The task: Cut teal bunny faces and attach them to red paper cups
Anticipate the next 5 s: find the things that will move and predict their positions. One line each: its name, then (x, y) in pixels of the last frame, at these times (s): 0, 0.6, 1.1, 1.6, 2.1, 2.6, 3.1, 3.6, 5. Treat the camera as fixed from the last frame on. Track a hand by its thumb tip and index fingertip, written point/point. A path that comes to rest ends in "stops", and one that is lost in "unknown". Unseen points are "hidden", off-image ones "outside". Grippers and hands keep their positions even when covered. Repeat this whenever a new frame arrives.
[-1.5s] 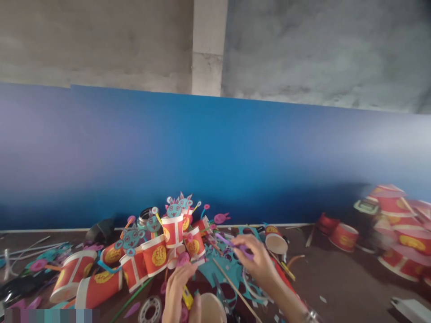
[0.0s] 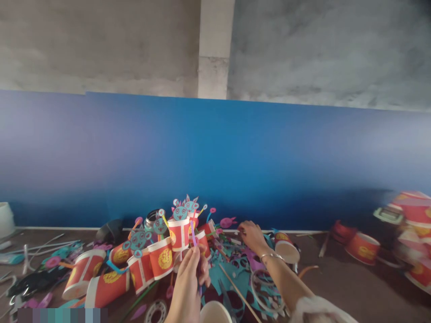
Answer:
bunch of colored strips: (196, 247) (199, 246) (199, 262) (198, 254) (196, 252) (183, 242) (199, 257) (208, 284) (215, 266)
left hand: (202, 245)/(205, 251) (208, 251)/(210, 255) (200, 246)/(202, 252) (205, 247)/(204, 251) (200, 245)/(199, 246) (184, 234)/(183, 237) (198, 241)/(197, 239) (201, 240)/(200, 247) (225, 263)/(225, 280)
right hand: (242, 230)/(238, 231) (239, 254)/(236, 255) (243, 239)/(238, 239) (237, 230)/(238, 230) (234, 240)/(233, 242) (226, 277)/(230, 293) (210, 275)/(208, 274) (236, 254)/(251, 274) (218, 253)/(207, 262)

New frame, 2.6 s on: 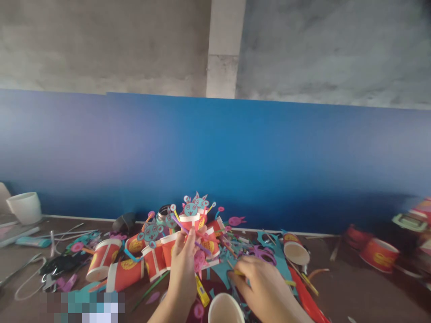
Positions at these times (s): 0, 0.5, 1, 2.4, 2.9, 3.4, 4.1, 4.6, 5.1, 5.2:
bunch of colored strips: (195, 237) (211, 251) (220, 277) (228, 261) (228, 265) (228, 269) (230, 275) (227, 278) stops
left hand: (197, 229)/(195, 232) (210, 236)/(209, 235) (213, 236)/(212, 242) (237, 259)/(236, 275) (239, 260)/(238, 280) (238, 258)/(241, 291) (241, 261)/(247, 275) (243, 264)/(245, 274) (241, 265)/(244, 277) (243, 268)/(245, 279)
right hand: (236, 273)/(241, 289) (222, 269)/(219, 268) (249, 251)/(263, 271) (231, 249)/(219, 256) (232, 249)/(224, 268) (232, 248)/(230, 270) (230, 250)/(230, 270) (229, 252)/(221, 241) (227, 250)/(222, 256) (228, 250)/(223, 256)

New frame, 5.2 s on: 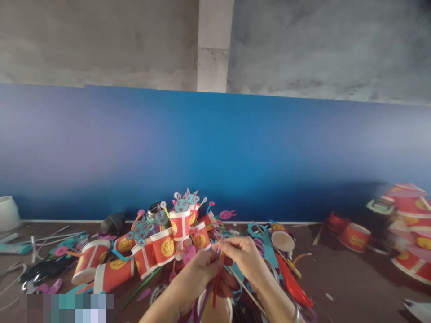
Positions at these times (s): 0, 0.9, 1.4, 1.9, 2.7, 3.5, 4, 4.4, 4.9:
bunch of colored strips: (216, 269) (188, 243) (166, 232) (171, 228) (204, 241) (206, 243) (204, 242) (205, 243) (199, 235)
clear tape roll: (157, 294) (157, 294) (153, 299) (183, 246) (215, 245) (218, 248) (218, 246) (217, 247) (214, 242)
left hand: (230, 257)/(232, 268) (200, 230)/(201, 233) (175, 217)/(177, 215) (179, 218)/(183, 220) (222, 248)/(226, 252) (220, 251)/(227, 253) (218, 249)/(226, 256) (219, 251)/(227, 258) (215, 249)/(214, 230)
right hand: (216, 242)/(212, 248) (222, 242)/(223, 252) (170, 314)/(165, 306) (196, 261)/(193, 258) unknown

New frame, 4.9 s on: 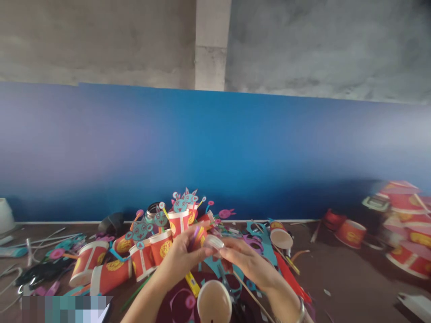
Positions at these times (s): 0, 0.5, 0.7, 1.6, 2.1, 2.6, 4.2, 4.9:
bunch of colored strips: (198, 235) (208, 245) (202, 242) (200, 240) (201, 241) (201, 242) (203, 245) (193, 236)
clear tape roll: (215, 243) (218, 251) (218, 249) (215, 249) (215, 250) (216, 248) (217, 254) (211, 242)
left hand: (215, 248)/(213, 229) (223, 258)/(222, 262) (219, 253)/(219, 257) (215, 250)/(213, 249) (218, 256)/(216, 253) (218, 252)/(222, 257) (221, 260)/(218, 260) (212, 240)/(212, 240)
right hand: (219, 250)/(212, 257) (222, 253)/(220, 271) (225, 254)/(220, 269) (220, 251)/(215, 261) (219, 254)/(212, 262) (222, 252)/(220, 265) (225, 260)/(208, 263) unknown

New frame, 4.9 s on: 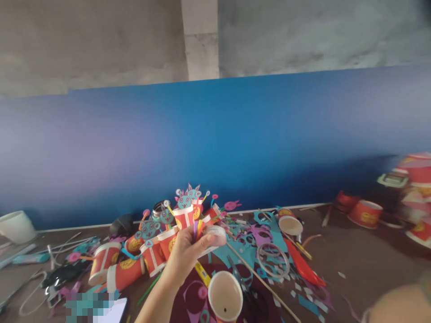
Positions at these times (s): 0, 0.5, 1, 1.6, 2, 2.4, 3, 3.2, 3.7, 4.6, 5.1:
bunch of colored strips: (197, 231) (199, 233) (200, 234) (204, 237) (199, 235) (200, 232) (210, 237) (212, 238) (205, 235) (206, 233) (212, 231)
clear tape roll: (215, 236) (217, 238) (219, 239) (219, 245) (217, 242) (222, 235) (224, 235) (226, 235) (224, 237) (224, 240) hidden

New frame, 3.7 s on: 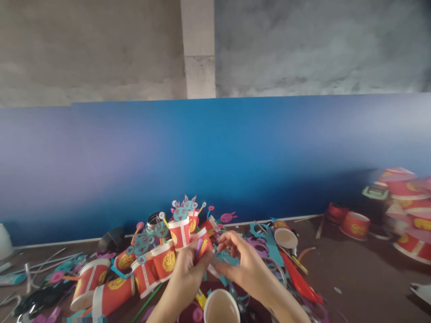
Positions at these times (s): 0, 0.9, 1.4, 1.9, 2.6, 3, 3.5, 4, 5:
bunch of colored strips: (201, 249) (202, 246) (208, 244) (213, 246) (215, 250) (222, 256) (216, 249) (216, 250) (216, 245)
left hand: (217, 249)/(217, 258) (217, 247)/(211, 260) (216, 245)/(217, 255) (214, 252)/(213, 252) (221, 249)/(224, 263) (228, 257)/(229, 274) (221, 250)/(218, 263) (221, 251)/(221, 263) (217, 251)/(219, 261)
right hand: (216, 262)/(218, 246) (220, 258)/(216, 260) (227, 248)/(225, 253) (226, 250)/(223, 255) (230, 241)/(228, 248) (227, 239)/(226, 244) (222, 249)/(222, 257) (220, 250)/(220, 256) (217, 246)/(220, 246)

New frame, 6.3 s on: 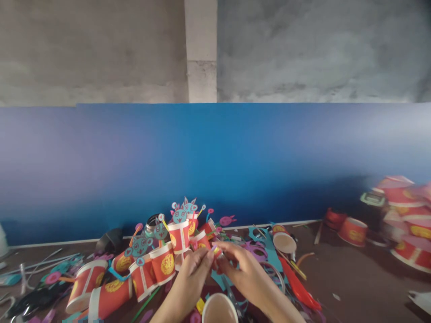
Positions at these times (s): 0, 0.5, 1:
bunch of colored strips: (215, 254) (222, 286) (229, 288)
left hand: (215, 250)/(213, 271) (229, 271)/(225, 300) (229, 280)/(226, 307)

